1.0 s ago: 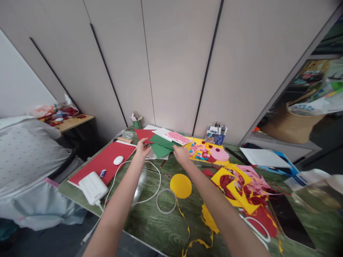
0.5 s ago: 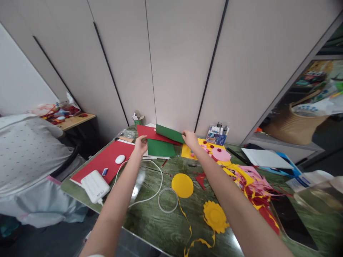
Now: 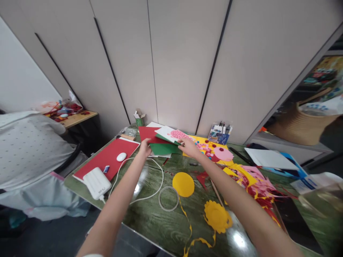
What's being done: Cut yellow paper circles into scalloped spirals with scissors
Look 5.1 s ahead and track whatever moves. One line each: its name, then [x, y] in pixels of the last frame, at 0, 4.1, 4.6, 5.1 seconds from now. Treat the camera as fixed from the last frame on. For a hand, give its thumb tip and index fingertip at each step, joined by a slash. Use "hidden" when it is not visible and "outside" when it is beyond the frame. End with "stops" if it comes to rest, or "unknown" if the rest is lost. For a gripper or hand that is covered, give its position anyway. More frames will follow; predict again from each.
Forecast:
green paper sheet: [167, 139] [167, 149] stops

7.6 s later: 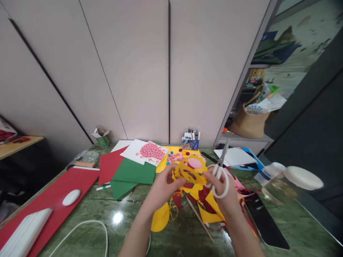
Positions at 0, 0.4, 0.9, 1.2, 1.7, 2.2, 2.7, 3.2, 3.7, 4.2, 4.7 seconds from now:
yellow scalloped paper spiral: [188, 173] [185, 170] [172, 161] [162, 159] [161, 159] [177, 164] [176, 166] [169, 162] [162, 160] [166, 164] [166, 174]
white-handled scissors: [219, 170] [217, 171] [207, 181] [190, 191] [192, 185] [210, 179] [209, 177] [201, 184] [190, 191] [191, 188] [192, 196]
left hand: [186, 179]/[185, 170] [181, 174]/[180, 170] [170, 165]/[168, 159] [161, 163]/[157, 154] [162, 164]/[159, 157] [177, 170]/[176, 162] [173, 171]/[173, 165] [167, 165]/[166, 160] [159, 163]/[158, 156] [164, 166]/[161, 157] [164, 174]/[164, 166]
right hand: [204, 172]/[207, 178] [202, 173]/[206, 182] [198, 184]/[195, 183] [186, 198]/[188, 208] [185, 192]/[184, 196] [194, 182]/[198, 185] [199, 179]/[200, 182] [196, 190]/[194, 194] [187, 199]/[188, 207] [190, 195]/[190, 206] [194, 206]/[192, 213]

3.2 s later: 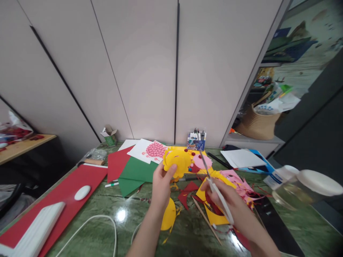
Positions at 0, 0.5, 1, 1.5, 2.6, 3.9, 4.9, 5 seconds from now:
yellow scalloped paper spiral: [177, 161] [169, 159] [173, 163] [173, 173] [172, 181] [182, 172] stops
white-handled scissors: [211, 183] [200, 191] [201, 188] [202, 195] [201, 199] [198, 191] stops
left hand: [176, 164]/[175, 159] [169, 162]/[168, 155] [174, 165]/[170, 156] [173, 173]/[173, 165] [172, 169]/[168, 176] [176, 166]/[174, 169] [173, 167]/[172, 170] [172, 167]/[172, 168]
right hand: [206, 189]/[204, 194] [197, 198]/[197, 206] [201, 194]/[199, 205] [204, 205]/[201, 212] [202, 211]/[202, 216] [202, 195]/[194, 208] [197, 191]/[194, 205] [196, 191]/[194, 205]

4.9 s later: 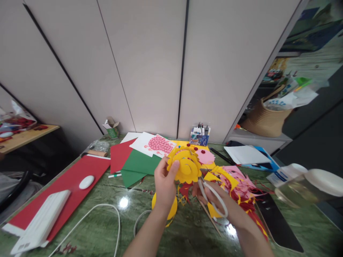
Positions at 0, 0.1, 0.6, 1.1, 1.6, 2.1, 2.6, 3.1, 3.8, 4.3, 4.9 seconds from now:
yellow scalloped paper spiral: [185, 166] [185, 166] [183, 164] [176, 165] [173, 168] [173, 171] [169, 176] [167, 181] [168, 182] [169, 178] [183, 172]
white-handled scissors: [203, 184] [202, 184] [202, 185] [200, 185] [200, 187] [201, 188] [201, 195] [201, 199] [201, 200] [199, 196] [199, 193]
left hand: [178, 161]/[177, 164] [177, 161]/[177, 162] [176, 160]/[175, 161] [170, 158]/[169, 162] [169, 160]/[166, 166] [170, 161]/[167, 166] [170, 165]/[164, 172] [171, 170]/[165, 174] [173, 172]/[166, 177] [173, 169]/[166, 175] [177, 163]/[174, 169]
right hand: [203, 187]/[199, 200] [202, 187]/[199, 200] [202, 190]/[200, 202] [199, 192]/[196, 203] [198, 196]/[196, 204] [201, 196]/[197, 204] [203, 203]/[204, 214] [205, 209]/[206, 219] [203, 210]/[202, 218] [202, 204]/[200, 213] [206, 198]/[193, 211]

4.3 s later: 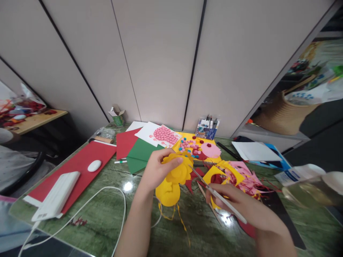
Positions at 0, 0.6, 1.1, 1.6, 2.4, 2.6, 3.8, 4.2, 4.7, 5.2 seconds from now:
yellow scalloped paper spiral: [178, 168] [193, 163] [195, 164] [192, 163] [182, 170] [182, 170] [178, 175] [176, 178] [174, 181] [184, 162]
white-handled scissors: [208, 188] [209, 186] [212, 183] [210, 183] [210, 186] [211, 186] [210, 191] [211, 197] [210, 199] [211, 186]
left hand: [183, 159]/[175, 165] [188, 153]/[183, 160] [191, 155]/[186, 162] [188, 154]/[182, 162] [185, 158]/[178, 164] [186, 159]/[179, 165] [184, 163]/[181, 166] [183, 169]/[182, 173] [182, 173]/[184, 176] [184, 152]/[183, 153]
right hand: [211, 197]/[208, 205] [218, 192]/[201, 203] [211, 185]/[200, 193] [211, 188]/[203, 198] [211, 194]/[211, 204] [213, 194]/[212, 204] [211, 201]/[210, 208] [211, 206]/[216, 217] [210, 208]/[219, 220] [216, 195]/[207, 206]

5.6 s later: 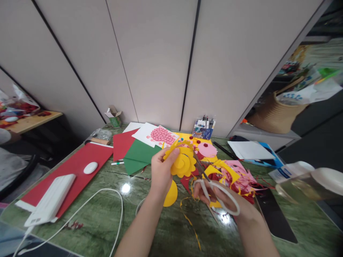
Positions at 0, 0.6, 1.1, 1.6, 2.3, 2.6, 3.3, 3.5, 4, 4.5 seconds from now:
yellow scalloped paper spiral: [182, 161] [185, 163] [185, 164] [183, 164] [176, 168] [176, 165] [178, 163] [176, 164] [175, 169] [174, 174]
white-handled scissors: [206, 183] [201, 182] [200, 181] [201, 180] [201, 184] [201, 181] [203, 181] [202, 180] [204, 188] [206, 192]
left hand: [179, 149]/[180, 149] [183, 152]/[182, 156] [183, 152]/[184, 156] [182, 151]/[183, 152] [179, 158]/[179, 160] [177, 156]/[178, 150] [178, 155]/[174, 159] [177, 154]/[174, 159] [178, 160]/[174, 164] [179, 163]/[177, 169]
right hand: [211, 188]/[198, 200] [207, 188]/[189, 196] [202, 183]/[197, 197] [201, 186]/[197, 196] [200, 192]/[200, 201] [200, 190]/[198, 197] [200, 188]/[198, 197] [200, 189]/[199, 198] [204, 196]/[203, 203] [208, 202]/[207, 208]

